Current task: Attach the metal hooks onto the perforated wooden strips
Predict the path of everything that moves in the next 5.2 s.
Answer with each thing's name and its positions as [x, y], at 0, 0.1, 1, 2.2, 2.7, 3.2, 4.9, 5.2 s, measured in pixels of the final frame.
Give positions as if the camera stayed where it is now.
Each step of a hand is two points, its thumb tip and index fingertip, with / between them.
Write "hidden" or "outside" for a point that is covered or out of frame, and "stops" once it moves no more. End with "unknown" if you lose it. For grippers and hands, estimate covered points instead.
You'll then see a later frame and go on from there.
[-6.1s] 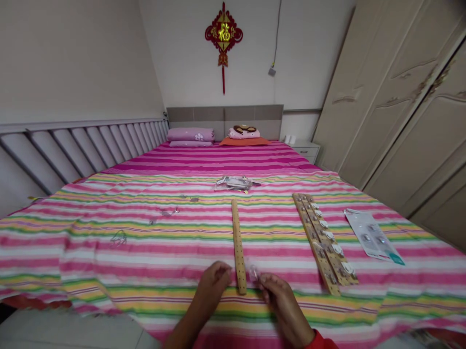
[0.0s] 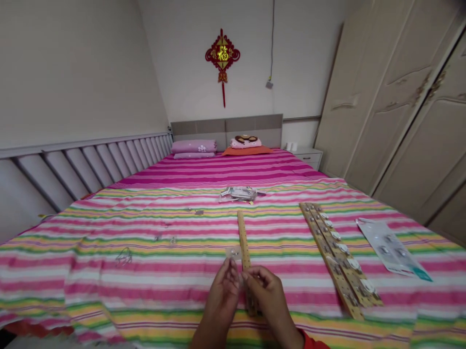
clear adhesive metal hook: hidden [238, 255] [253, 262] [248, 266] [248, 272] stops
right hand: [244, 272]/[246, 276] [245, 271]/[247, 273] [260, 258]/[263, 267] [252, 264]/[257, 267] [252, 264]/[256, 267] [251, 265]/[257, 269] [249, 256]/[259, 269] [250, 256]/[259, 269]

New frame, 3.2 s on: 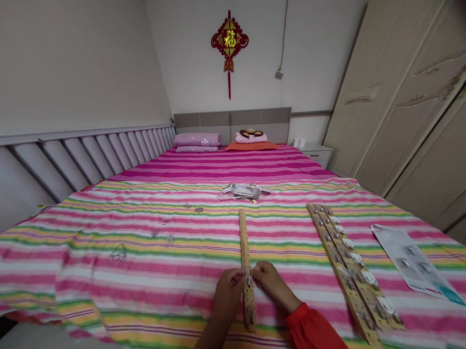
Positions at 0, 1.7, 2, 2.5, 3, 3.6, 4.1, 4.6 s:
clear adhesive metal hook: [170, 238] [170, 238] [167, 241] [188, 246] [240, 262] [250, 252] [246, 252] [245, 253]
left hand: [243, 278]/[245, 273] [175, 240]/[163, 242] [174, 237]/[165, 240] [185, 241]/[190, 235] [233, 261]/[239, 251] [245, 248]/[247, 245] [246, 249]/[244, 245] [245, 248]/[243, 246]
right hand: [252, 271]/[258, 276] [250, 261]/[260, 276] [250, 261]/[260, 275] [250, 262]/[260, 276] [249, 262]/[248, 267] [254, 250]/[257, 257] [250, 250]/[255, 258] [250, 250]/[255, 257]

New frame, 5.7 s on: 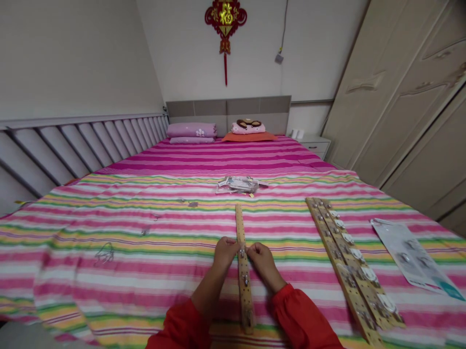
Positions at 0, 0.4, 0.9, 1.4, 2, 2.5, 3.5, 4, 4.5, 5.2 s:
clear adhesive metal hook: [145, 231] [145, 231] [145, 231] [141, 234] [179, 232] [225, 259] [246, 252] [242, 234] stops
left hand: [240, 244]/[235, 244] [241, 243]/[235, 243] [182, 233]/[182, 234] [146, 234]/[142, 238] [173, 237]/[172, 238] [219, 257]/[215, 256] [236, 254]/[236, 257] [241, 229]/[237, 231] stops
right hand: [247, 247]/[251, 255] [246, 248]/[251, 256] [247, 247]/[253, 259] [246, 246]/[253, 259] [248, 246]/[254, 258] [249, 256]/[249, 270] [253, 253]/[255, 259] [248, 231]/[251, 237] stops

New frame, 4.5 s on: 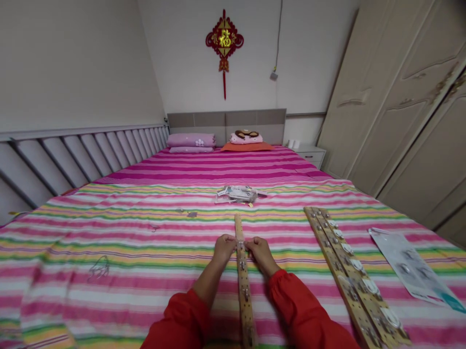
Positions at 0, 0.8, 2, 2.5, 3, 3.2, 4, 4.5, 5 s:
clear adhesive metal hook: [155, 228] [155, 228] hidden [154, 233] [185, 234] [201, 235] [251, 237] stops
right hand: [246, 241]/[250, 247] [245, 243]/[249, 247] [250, 240]/[250, 247] [250, 240]/[250, 247] [250, 240]/[250, 246] [249, 241]/[249, 245] [254, 241]/[252, 242] [256, 239]/[255, 243] [257, 238]/[254, 240]

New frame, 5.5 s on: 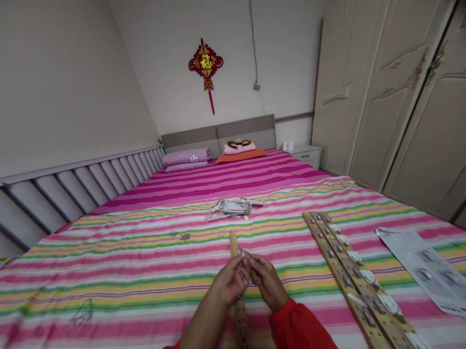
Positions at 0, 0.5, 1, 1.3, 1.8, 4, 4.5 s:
clear adhesive metal hook: [245, 256] [247, 259] [248, 264] [246, 256] [234, 247] stops
right hand: [250, 260]/[248, 257] [250, 261]/[250, 256] [251, 260]/[253, 259] [250, 259]/[251, 262] [239, 250]/[243, 257] [242, 245]/[244, 250] [242, 243]/[244, 251]

